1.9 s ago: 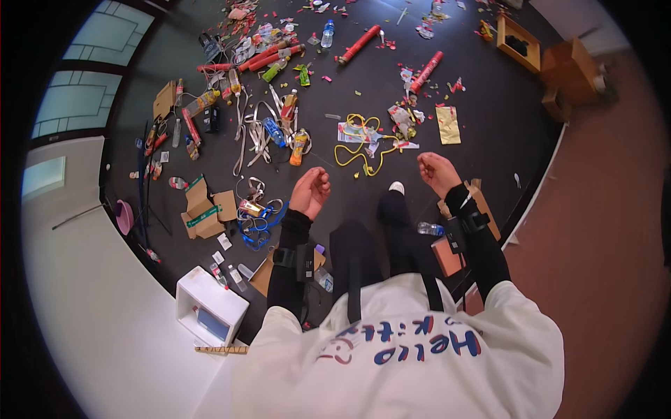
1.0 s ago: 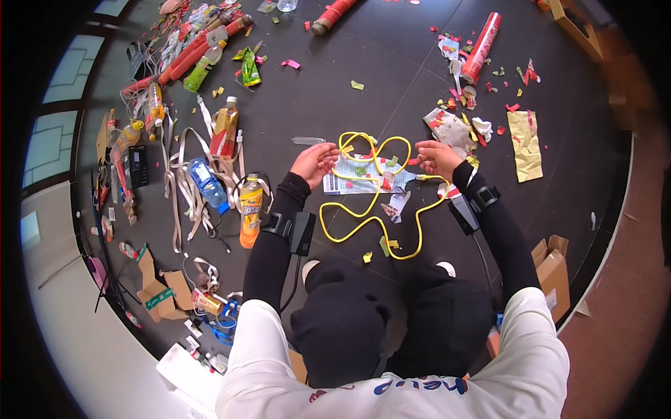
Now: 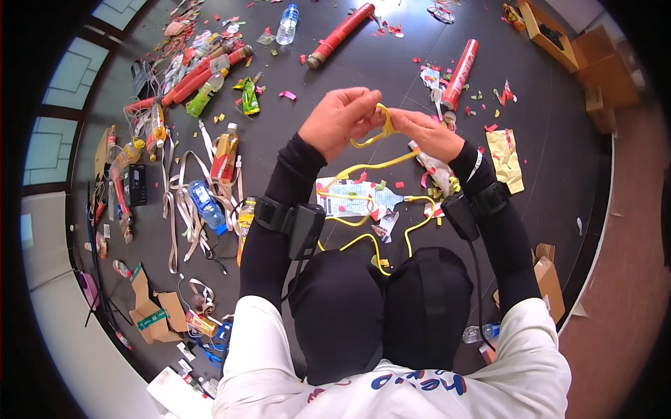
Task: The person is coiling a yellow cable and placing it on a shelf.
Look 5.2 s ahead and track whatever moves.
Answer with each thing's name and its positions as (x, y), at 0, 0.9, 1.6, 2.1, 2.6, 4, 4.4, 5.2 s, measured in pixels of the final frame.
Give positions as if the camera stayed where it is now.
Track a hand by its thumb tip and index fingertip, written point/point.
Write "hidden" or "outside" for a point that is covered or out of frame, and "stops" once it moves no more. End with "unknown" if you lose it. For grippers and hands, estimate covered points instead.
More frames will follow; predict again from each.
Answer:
yellow cable: (369, 168) (388, 191) (384, 163) (363, 146) (349, 145) (393, 138) (400, 155) (365, 148)
left hand: (377, 97)/(376, 115) (361, 91)/(394, 121) (363, 97)/(404, 110) (287, 94)/(324, 103) (334, 109)/(346, 116) (430, 157)/(400, 126) (427, 195)/(420, 134) (348, 104)/(365, 121)
right hand: (394, 116)/(372, 118) (387, 150)/(376, 158) (381, 168)/(382, 169) (431, 171)/(422, 169) (402, 134)/(402, 137) (452, 111)/(417, 138) (438, 112)/(395, 126) (387, 142)/(377, 142)

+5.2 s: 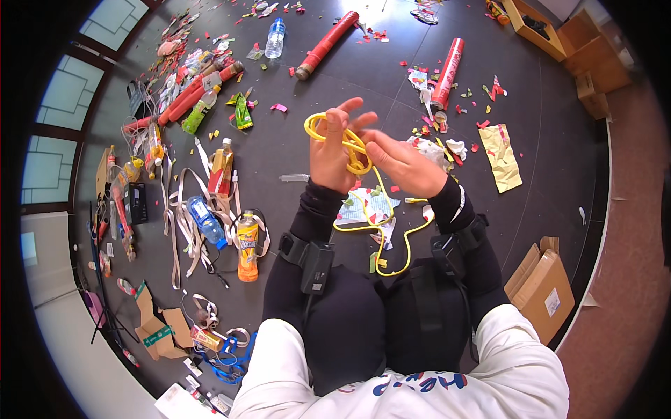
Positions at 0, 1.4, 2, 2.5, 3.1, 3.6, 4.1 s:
yellow cable: (353, 153) (346, 175) (354, 179) (361, 176) (367, 190) (378, 189) (376, 179)
left hand: (328, 109)/(348, 124) (307, 111)/(337, 138) (319, 110)/(338, 137) (293, 112)/(315, 135) (331, 110)/(347, 138) (355, 116)/(363, 151) (369, 124)/(381, 155)
right hand: (371, 142)/(362, 144) (356, 177)/(366, 193) (359, 177)/(371, 189) (375, 148)/(362, 149) (407, 119)/(412, 144) (410, 145)/(422, 133) (391, 135)/(399, 125)

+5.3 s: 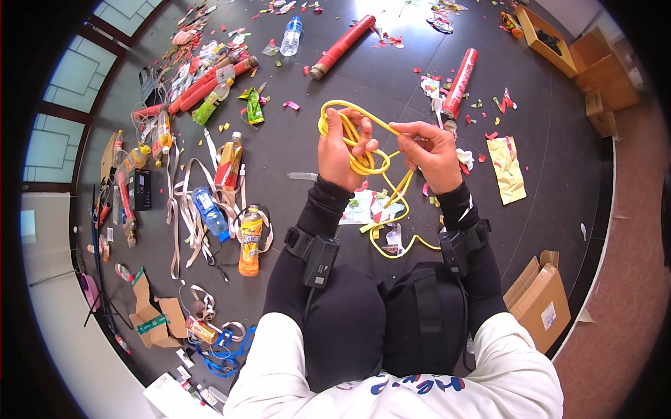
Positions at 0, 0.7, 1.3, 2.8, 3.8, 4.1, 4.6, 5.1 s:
yellow cable: (361, 155) (359, 153) (322, 145) (378, 170) (348, 143) (349, 141) (351, 149) (366, 119)
left hand: (327, 110)/(358, 113) (308, 113)/(334, 116) (254, 116)/(278, 118) (400, 187)/(399, 163) (312, 107)/(336, 107) (312, 108)/(337, 114) (314, 108)/(336, 118) (378, 114)/(363, 121)
right hand: (404, 140)/(395, 129) (386, 156)/(382, 158) (377, 219)/(363, 198) (394, 137)/(395, 163) (392, 140)/(387, 153) (383, 148)/(382, 168) (377, 155)/(373, 172) (373, 163)/(375, 163)

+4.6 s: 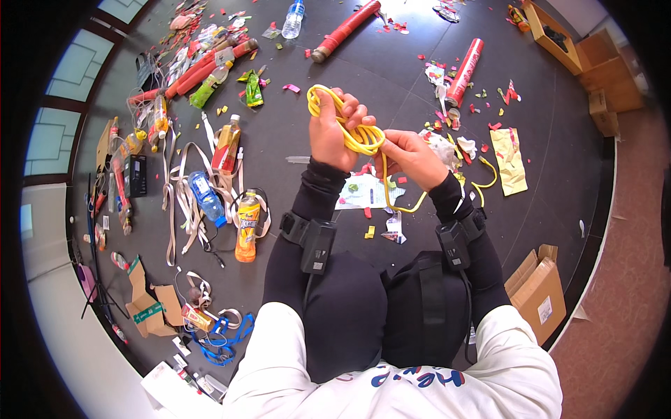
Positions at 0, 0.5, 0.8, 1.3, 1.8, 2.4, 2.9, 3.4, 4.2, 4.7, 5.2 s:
yellow cable: (354, 132) (370, 102) (390, 112) (376, 135) (377, 128) (368, 122) (378, 119) (375, 114) (369, 129) (352, 116) (359, 98)
left hand: (318, 89)/(340, 99) (383, 98)/(367, 105) (401, 113)/(380, 114) (362, 102)/(374, 116) (355, 99)/(369, 110) (371, 110)/(383, 127) (361, 99)/(378, 112) (354, 82)/(369, 95) (353, 79)/(363, 96) (346, 92)/(358, 110) (363, 90)/(361, 106)
right hand: (381, 140)/(377, 156) (378, 147)/(379, 147) (370, 158)/(377, 153) (381, 174)/(387, 173) (379, 171)/(384, 169) (377, 168)/(390, 165) (415, 146)/(419, 145) (384, 141)/(388, 140) (401, 122)/(404, 122) (361, 164)/(373, 142) (360, 146)/(367, 132)

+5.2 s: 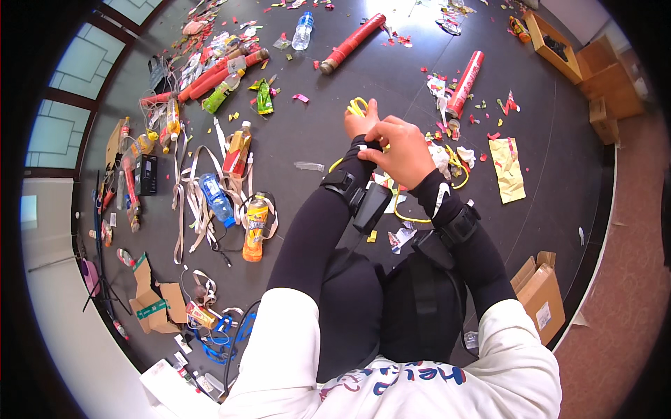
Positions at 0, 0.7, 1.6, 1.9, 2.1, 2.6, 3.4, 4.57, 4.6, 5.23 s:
yellow cable: (360, 109) (355, 113) (368, 120) (393, 124) (389, 121) (379, 126) (378, 124) (349, 125) (345, 127) (377, 150)
left hand: (364, 102)/(361, 117) (369, 109)/(378, 125) (379, 105)/(382, 123) (405, 121)/(395, 125) (396, 107)/(394, 118) (367, 103)/(374, 116) (369, 95)/(370, 105) (325, 80)/(326, 96) (324, 83)/(326, 99) (361, 102)/(400, 135)
right hand: (359, 154)/(366, 141) (355, 148)/(369, 140) (397, 150)/(403, 149) (431, 134)/(441, 136) (414, 161)/(425, 159) (389, 159)/(396, 155) (396, 162)/(398, 159) (410, 190)/(412, 191) (411, 189)/(415, 189) (405, 132)/(414, 133)

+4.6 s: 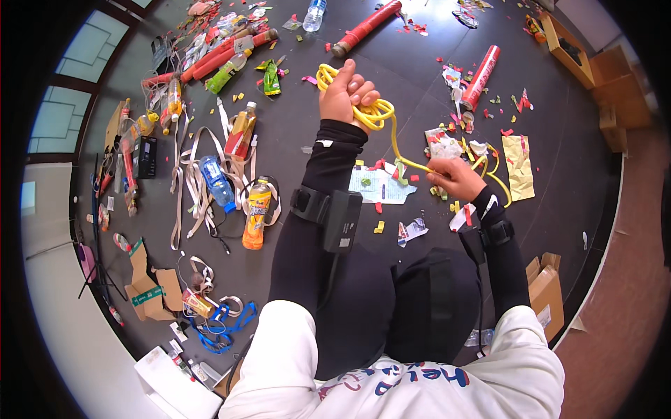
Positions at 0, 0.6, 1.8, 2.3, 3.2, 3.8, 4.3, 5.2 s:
yellow cable: (367, 109) (401, 136) (386, 113) (398, 114) (393, 125) (375, 117) (391, 142) (415, 153)
left hand: (349, 60)/(350, 77) (388, 84)/(426, 123) (378, 77)/(385, 92) (387, 79)/(401, 89) (383, 76)/(388, 92) (353, 69)/(362, 86) (419, 104)/(406, 116) (432, 167)/(456, 156)
right hand: (430, 181)/(434, 181) (433, 119)/(441, 122) (454, 109)/(447, 131) (428, 131)/(441, 153) (416, 169)/(428, 174) (451, 141)/(455, 136) (472, 125)/(479, 124) (453, 116)/(459, 118)

